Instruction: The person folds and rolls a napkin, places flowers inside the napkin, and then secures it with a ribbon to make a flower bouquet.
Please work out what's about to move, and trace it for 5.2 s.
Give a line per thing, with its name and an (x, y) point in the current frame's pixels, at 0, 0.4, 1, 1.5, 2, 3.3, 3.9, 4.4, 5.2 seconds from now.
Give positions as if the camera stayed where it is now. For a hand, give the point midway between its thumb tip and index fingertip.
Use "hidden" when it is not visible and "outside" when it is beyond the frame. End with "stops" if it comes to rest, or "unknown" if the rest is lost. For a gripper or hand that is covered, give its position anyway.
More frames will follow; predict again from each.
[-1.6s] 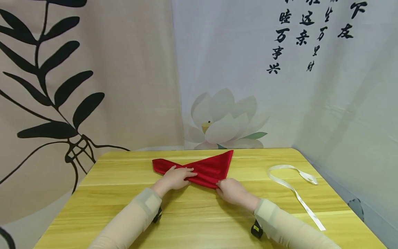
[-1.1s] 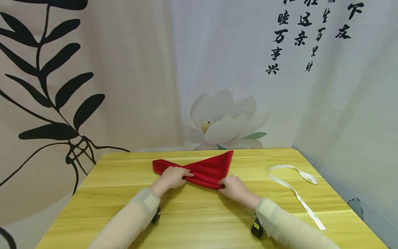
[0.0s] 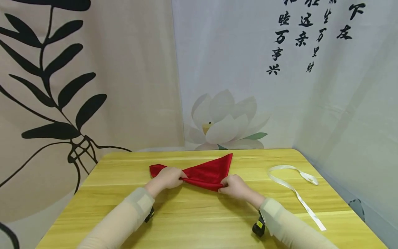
left hand: (182, 181) (180, 181) (181, 173) (185, 169) (186, 168) (199, 176) (208, 184) unknown
right hand: (219, 191) (220, 187) (221, 183) (222, 182) (221, 182) (222, 183) (223, 178) (216, 185) (216, 185)

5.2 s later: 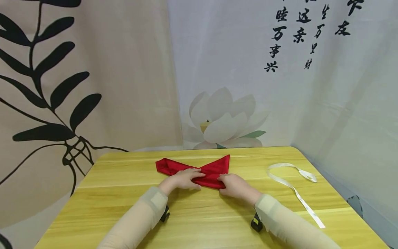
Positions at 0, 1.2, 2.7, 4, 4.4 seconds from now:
red satin napkin: (202, 173) (199, 176) (197, 180) (197, 178) (194, 177)
left hand: (200, 181) (191, 179) (188, 175) (192, 171) (204, 179)
right hand: (215, 184) (218, 186) (219, 180) (220, 178) (216, 180)

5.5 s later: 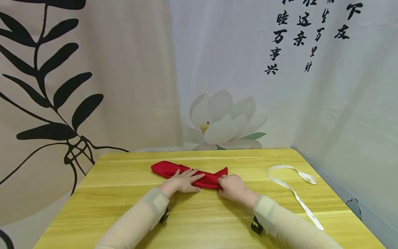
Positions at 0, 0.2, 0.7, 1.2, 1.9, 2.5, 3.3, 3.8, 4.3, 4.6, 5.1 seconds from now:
left hand: (199, 182) (199, 182) (195, 181) (188, 184) (190, 173) (194, 171) (205, 185) (200, 187) (194, 188) stops
right hand: (219, 188) (219, 186) (219, 186) (216, 186) (217, 179) (217, 179) (220, 186) (217, 186) stops

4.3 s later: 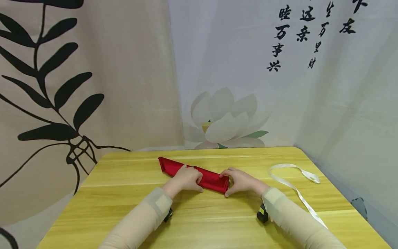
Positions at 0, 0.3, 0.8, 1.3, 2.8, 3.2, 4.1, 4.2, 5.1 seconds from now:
red satin napkin: (197, 175) (197, 174) (197, 172) (195, 174) (194, 175) (194, 178) (200, 178) (201, 179) (206, 191)
left hand: (196, 187) (197, 188) (197, 188) (207, 195) (201, 187) (192, 181) (194, 182) (195, 182) (199, 195)
right hand: (218, 186) (218, 186) (216, 186) (217, 188) (213, 185) (209, 190) (205, 194) (206, 195) (208, 214)

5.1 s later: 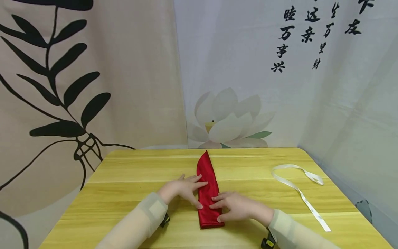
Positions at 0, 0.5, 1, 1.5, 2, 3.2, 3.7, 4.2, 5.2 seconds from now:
left hand: (202, 194) (212, 185) (212, 175) (211, 166) (206, 167) (190, 167) (179, 168) (196, 165) (265, 165)
right hand: (210, 212) (213, 213) (212, 213) (213, 213) (212, 214) (215, 205) (227, 179) (248, 165) (269, 167)

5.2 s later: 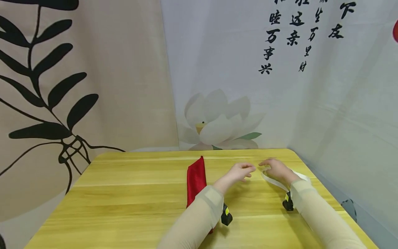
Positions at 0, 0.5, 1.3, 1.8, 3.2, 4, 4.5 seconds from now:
white ribbon: (269, 180) (270, 181) (258, 170) (257, 163) (233, 167) (211, 171) (198, 168)
left hand: (252, 167) (256, 175) (255, 174) (251, 168) (206, 172) (171, 174) (154, 170)
right hand: (258, 168) (258, 175) (250, 169) (251, 164) (244, 169) stops

